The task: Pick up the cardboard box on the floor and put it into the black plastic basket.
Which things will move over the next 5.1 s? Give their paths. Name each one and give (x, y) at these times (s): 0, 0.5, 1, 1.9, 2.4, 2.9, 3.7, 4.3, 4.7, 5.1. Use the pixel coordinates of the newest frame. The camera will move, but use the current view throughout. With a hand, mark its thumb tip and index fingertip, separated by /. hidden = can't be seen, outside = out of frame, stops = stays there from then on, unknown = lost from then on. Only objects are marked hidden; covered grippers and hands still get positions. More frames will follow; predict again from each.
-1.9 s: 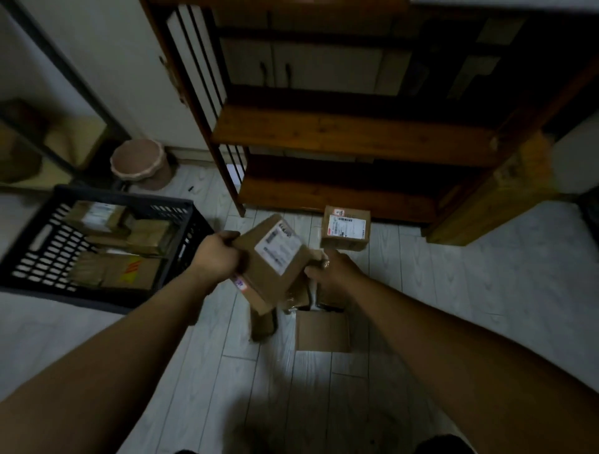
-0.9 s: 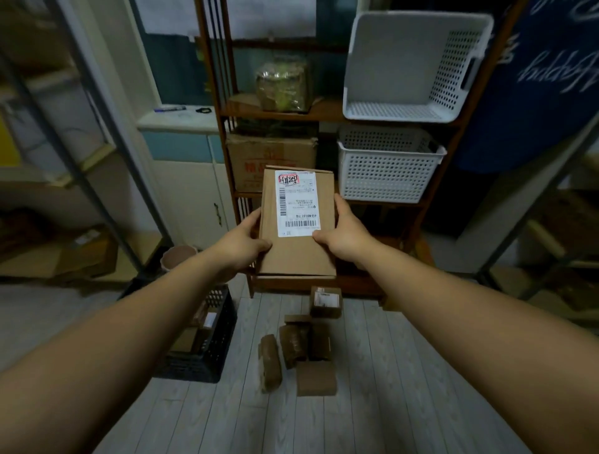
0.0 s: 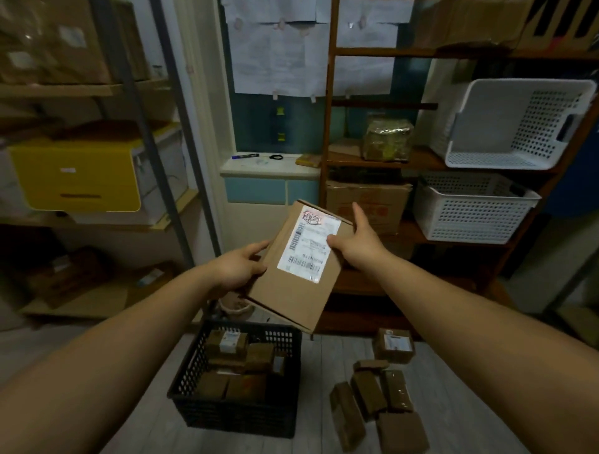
flat cardboard box with red-stamped label: (299, 265) (260, 242) (235, 288) (230, 383) (222, 379) stops
left hand: (266, 263)/(269, 238) (222, 245)/(206, 230) (203, 284)/(203, 265) (214, 387)/(217, 367) (213, 386)/(214, 369) (212, 384)/(213, 363) (203, 302)/(205, 276) (345, 321)/(344, 284) (408, 336)/(399, 302) (401, 315)/(389, 295)
right hand: (327, 239)/(351, 204) (287, 231)/(298, 225) (245, 290)/(256, 280) (236, 398)/(241, 378) (230, 393)/(236, 375) (227, 384)/(234, 368) (251, 308)/(270, 291) (435, 380)/(455, 355) (516, 372)/(532, 351) (475, 331)/(487, 321)

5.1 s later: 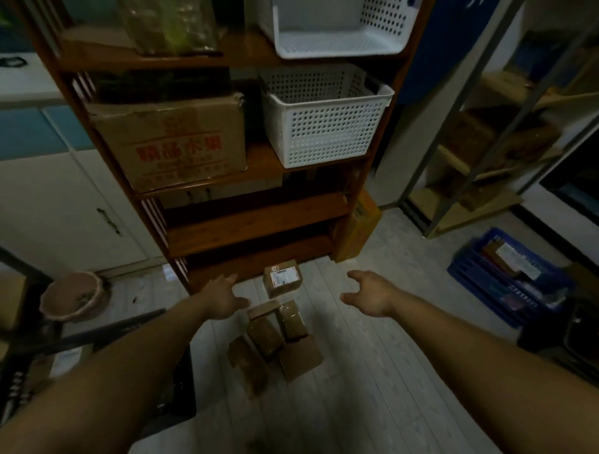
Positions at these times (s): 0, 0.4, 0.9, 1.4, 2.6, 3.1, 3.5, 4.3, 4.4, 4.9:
thin cardboard box with label and black handwriting: (263, 308) (263, 308) (263, 310) (259, 308) (156, 260) outside outside (55, 396) (66, 399) (85, 401)
left hand: (252, 299)/(238, 270) (256, 299)/(237, 286) (257, 305)/(242, 304) (259, 319)/(254, 318) (62, 339)/(36, 295) outside outside outside/(3, 396) (19, 428)/(28, 405) (55, 421)/(55, 403)
right hand: (337, 294)/(350, 269) (303, 279)/(301, 275) (273, 300)/(276, 292) (276, 303)/(273, 298) (213, 251)/(227, 234) outside outside (36, 419)/(47, 382) (57, 422)/(63, 387) (85, 422)/(91, 397)

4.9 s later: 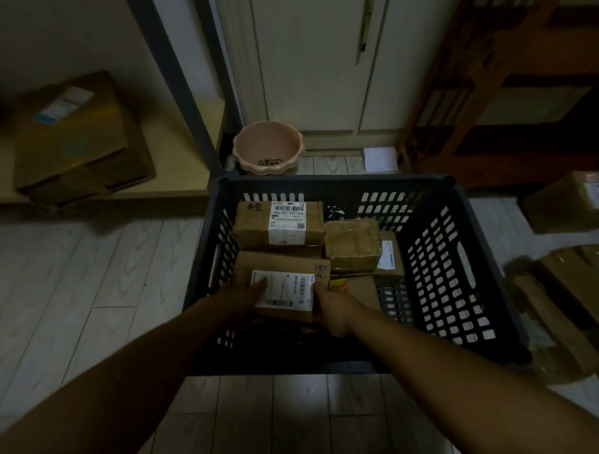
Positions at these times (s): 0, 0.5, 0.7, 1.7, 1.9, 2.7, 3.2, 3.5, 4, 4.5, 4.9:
left hand: (269, 297)/(262, 273) (267, 295)/(266, 251) (266, 250)/(267, 211) unknown
right hand: (310, 316)/(311, 282) (335, 288)/(333, 262) (429, 252)/(416, 239) unknown

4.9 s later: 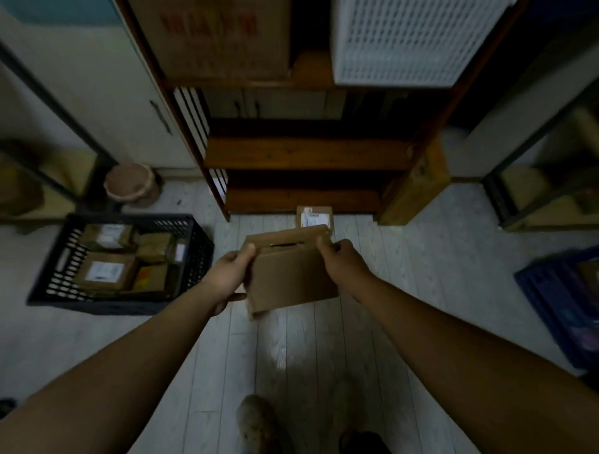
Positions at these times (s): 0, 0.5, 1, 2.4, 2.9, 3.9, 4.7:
plain cardboard box with clear tape: (289, 269) (210, 186) outside (43, 233) (155, 272) (173, 277) (166, 280)
left hand: (255, 245)/(253, 253) (125, 197)/(112, 169) outside (20, 213)/(30, 187) (130, 265)/(138, 245) (134, 275)/(139, 252) outside
right hand: (319, 237)/(326, 244) (260, 176)/(275, 143) outside (24, 256)/(51, 213) (138, 287)/(163, 265) (157, 291)/(176, 282) outside/(52, 236)

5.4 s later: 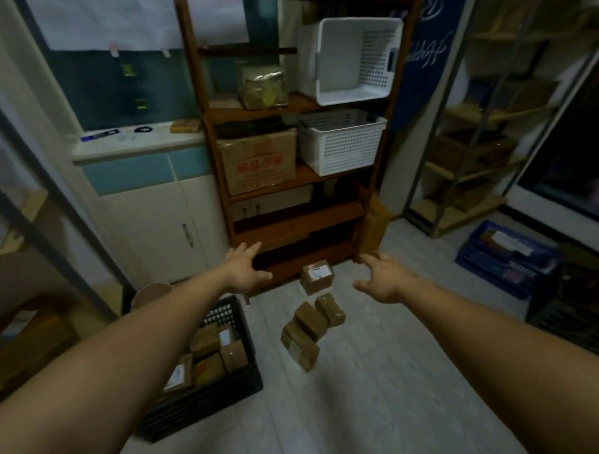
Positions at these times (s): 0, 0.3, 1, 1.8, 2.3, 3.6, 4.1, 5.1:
small cardboard box with white label and red sticker: (317, 276) (317, 276) (317, 276) (317, 276) (316, 275) (317, 192) (247, 223) (156, 239)
left hand: (272, 272)/(257, 240) (331, 268)/(314, 239) (323, 218)/(307, 209) (325, 258)/(311, 256) (316, 277)/(308, 276) (310, 193)/(295, 190) (234, 226)/(217, 221) (134, 229)/(117, 217)
right hand: (350, 279)/(361, 250) (411, 264)/(421, 239) (374, 208)/(375, 197) (342, 249)/(341, 244) (327, 274)/(327, 267) (344, 184)/(334, 163) (280, 234)/(266, 182) (158, 246)/(167, 214)

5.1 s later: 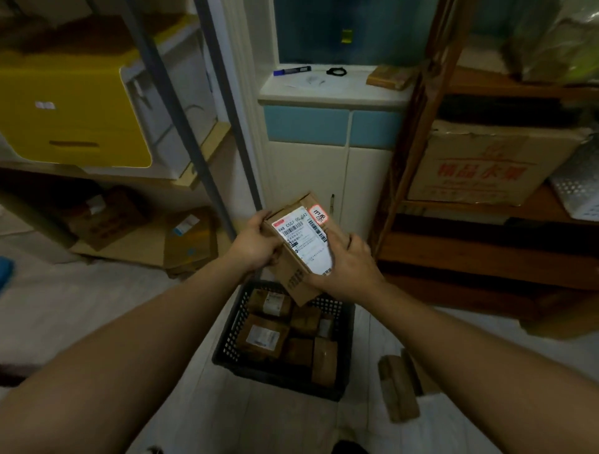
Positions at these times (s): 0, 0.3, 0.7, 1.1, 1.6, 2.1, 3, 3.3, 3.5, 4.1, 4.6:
small cardboard box with white label and red sticker: (301, 247) (285, 250) (288, 292) (295, 335) (301, 331) (293, 348) (305, 349) (298, 348) (298, 349) stops
left hand: (283, 237)/(271, 209) (271, 235)/(263, 212) (273, 306)/(283, 280) (285, 343)/(290, 321) (288, 334)/(293, 320) (281, 358)/(286, 340) (288, 358)/(294, 340) (283, 358)/(288, 338) (286, 364)/(289, 341) (263, 354)/(264, 329) (247, 407)/(244, 350)
right hand: (301, 275)/(327, 225) (279, 290)/(307, 235) (288, 312)/(304, 284) (298, 344)/(306, 330) (304, 335)/(311, 328) (294, 366)/(300, 347) (310, 368)/(310, 351) (302, 371)/(306, 347) (302, 373)/(307, 350) (325, 347)/(331, 344) (360, 438)/(382, 390)

